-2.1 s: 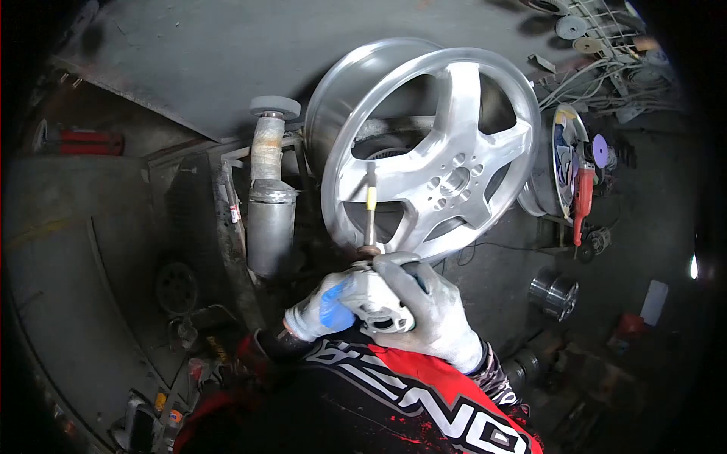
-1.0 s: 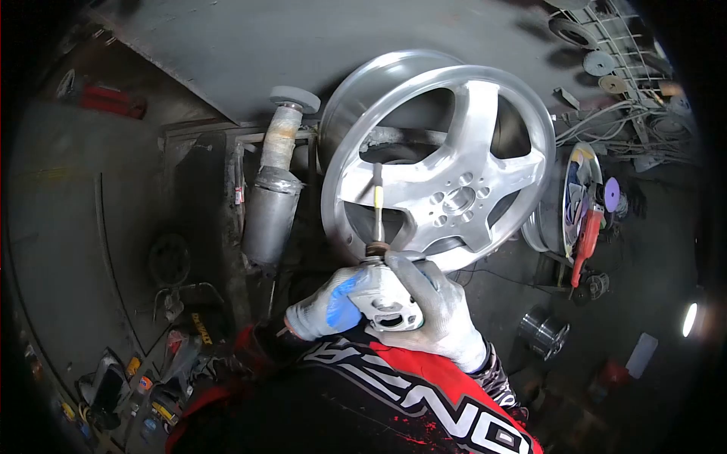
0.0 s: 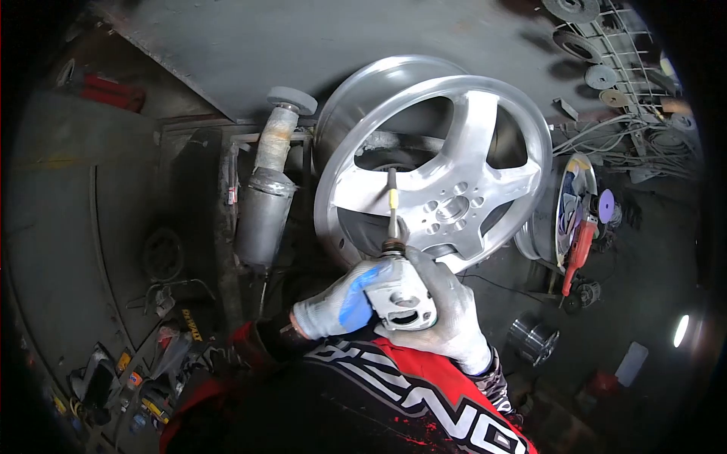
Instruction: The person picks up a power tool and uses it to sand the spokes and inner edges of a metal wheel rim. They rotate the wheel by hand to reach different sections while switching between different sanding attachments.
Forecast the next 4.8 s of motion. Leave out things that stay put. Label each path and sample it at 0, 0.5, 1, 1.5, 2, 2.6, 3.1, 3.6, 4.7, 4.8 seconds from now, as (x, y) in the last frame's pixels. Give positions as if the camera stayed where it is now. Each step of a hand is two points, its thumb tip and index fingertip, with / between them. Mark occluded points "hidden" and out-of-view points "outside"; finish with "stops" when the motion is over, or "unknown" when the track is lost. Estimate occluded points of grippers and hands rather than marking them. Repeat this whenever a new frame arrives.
angle grinder with long sanding bit: (398, 286) (400, 284) (358, 286) (409, 283) (411, 282) (407, 282) (428, 280) (426, 282) (415, 284) (400, 288)
left hand: (375, 260)/(407, 264) (373, 253)/(411, 260) (344, 284)/(365, 269) (389, 258)/(419, 262) (382, 259)/(418, 259) (382, 259)/(415, 258) (404, 259)/(437, 262) (394, 264)/(427, 264) (389, 261)/(420, 263) (375, 270)/(407, 268)
right hand: (388, 325)/(408, 248) (390, 323)/(409, 245) (366, 324)/(371, 248) (403, 322)/(421, 244) (403, 322)/(419, 241) (403, 320)/(416, 241) (422, 318)/(437, 244) (419, 320)/(432, 248) (411, 320)/(423, 248) (401, 323)/(408, 250)

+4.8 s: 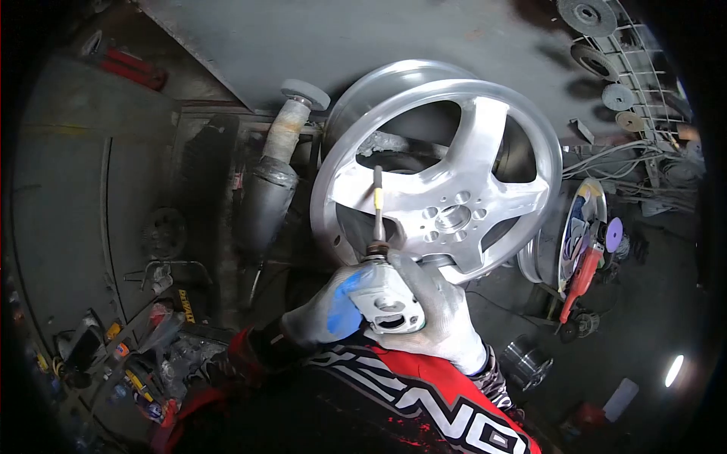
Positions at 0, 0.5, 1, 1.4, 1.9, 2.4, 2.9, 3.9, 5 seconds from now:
angle grinder with long sanding bit: (383, 289) (404, 292) (365, 296) (398, 300) (363, 303) (400, 305) (369, 307) (377, 302) (362, 294)
left hand: (360, 267)/(394, 270) (379, 268)/(413, 276) (352, 282)/(377, 281) (378, 283)/(408, 284) (353, 299)/(373, 288) (377, 301)/(398, 287) (349, 291)/(371, 283) (359, 288)/(387, 289) (354, 281)/(381, 280)
right hand: (381, 325)/(395, 251) (397, 329)/(416, 258) (369, 333)/(374, 262) (391, 333)/(405, 267) (369, 336)/(372, 273) (397, 335)/(411, 277) (380, 336)/(379, 280) (380, 336)/(389, 270) (366, 336)/(374, 260)

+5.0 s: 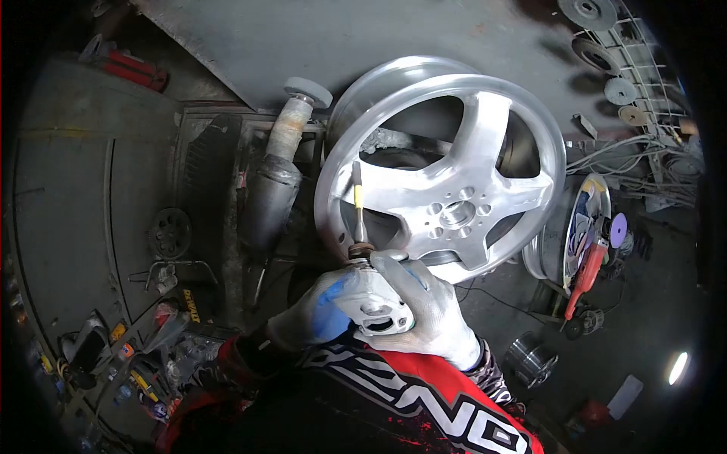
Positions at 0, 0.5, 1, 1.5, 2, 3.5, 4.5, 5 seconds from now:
angle grinder with long sanding bit: (367, 291) (417, 288) (382, 285) (374, 284) (433, 282) (454, 276) stops
left hand: (359, 278)/(386, 277) (394, 277)/(423, 267) (371, 272)/(399, 266) (361, 266)/(392, 264) (409, 270)/(440, 266) (437, 295)/(448, 257) (437, 291)/(448, 263) (434, 276)/(453, 259)
right hand: (371, 333)/(379, 256) (404, 326)/(431, 252) (380, 325)/(394, 247) (377, 324)/(390, 244) (422, 321)/(442, 250) (438, 321)/(457, 246) stops

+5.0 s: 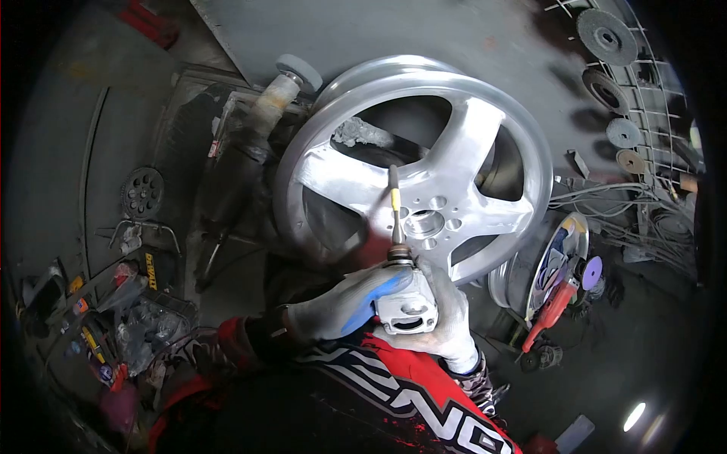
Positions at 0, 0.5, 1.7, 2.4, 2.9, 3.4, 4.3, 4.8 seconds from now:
angle grinder with long sanding bit: (404, 292) (402, 293) (385, 300) (297, 291) (358, 304) (294, 294) (297, 293) (363, 298)
left hand: (386, 283)/(410, 269) (384, 281)/(410, 273) (364, 278)/(396, 281) (303, 259)/(328, 266) (335, 289)/(354, 275) (296, 268)/(323, 268) (297, 274)/(318, 274) (340, 274)/(373, 280)
right hand: (381, 331)/(414, 261) (379, 332)/(412, 264) (369, 335)/(401, 270) (309, 332)/(310, 262) (354, 332)/(374, 280) (309, 321)/(299, 266) (304, 330)/(304, 264) (340, 333)/(380, 267)

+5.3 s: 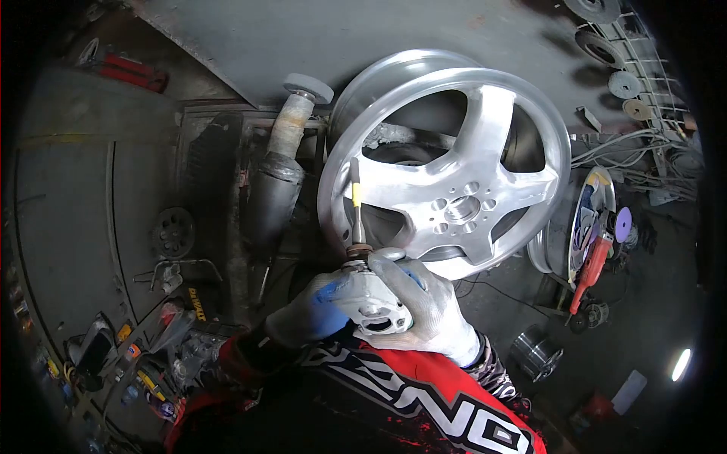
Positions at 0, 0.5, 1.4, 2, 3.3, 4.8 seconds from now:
angle grinder with long sanding bit: (365, 292) (425, 288) (425, 282) (408, 280) (441, 279) (452, 279)
left hand: (349, 281)/(377, 277) (407, 268)/(439, 270) (400, 263)/(431, 262) (390, 259)/(422, 260) (422, 295)/(433, 270) (430, 297)/(447, 265)
right hand: (373, 332)/(378, 259) (407, 326)/(437, 253) (406, 320)/(437, 243) (399, 321)/(418, 241) (432, 322)/(449, 243) (435, 321)/(460, 248)

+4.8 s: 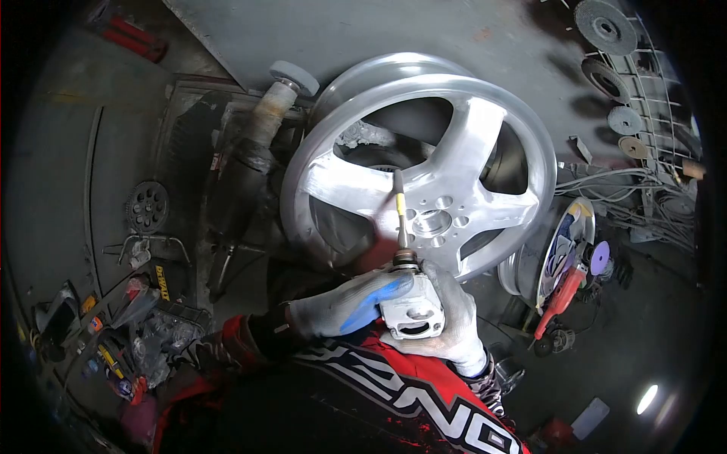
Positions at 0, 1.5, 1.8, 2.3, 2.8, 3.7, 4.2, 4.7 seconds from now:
angle grinder with long sanding bit: (410, 295) (361, 292) (347, 294) (373, 300) (339, 300) (354, 311) (404, 307) (391, 309)
left hand: (385, 310)/(407, 279) (348, 280)/(375, 279) (329, 294)/(357, 293) (362, 285)/(387, 280) (321, 292)/(342, 289) (342, 297)/(374, 287) (389, 295)/(410, 282) (375, 295)/(401, 280)
right hand: (387, 336)/(421, 264) (352, 330)/(374, 253) (353, 335)/(360, 256) (361, 336)/(384, 265) (343, 341)/(350, 270) (356, 347)/(361, 284) (403, 333)/(411, 284) (395, 331)/(389, 290)

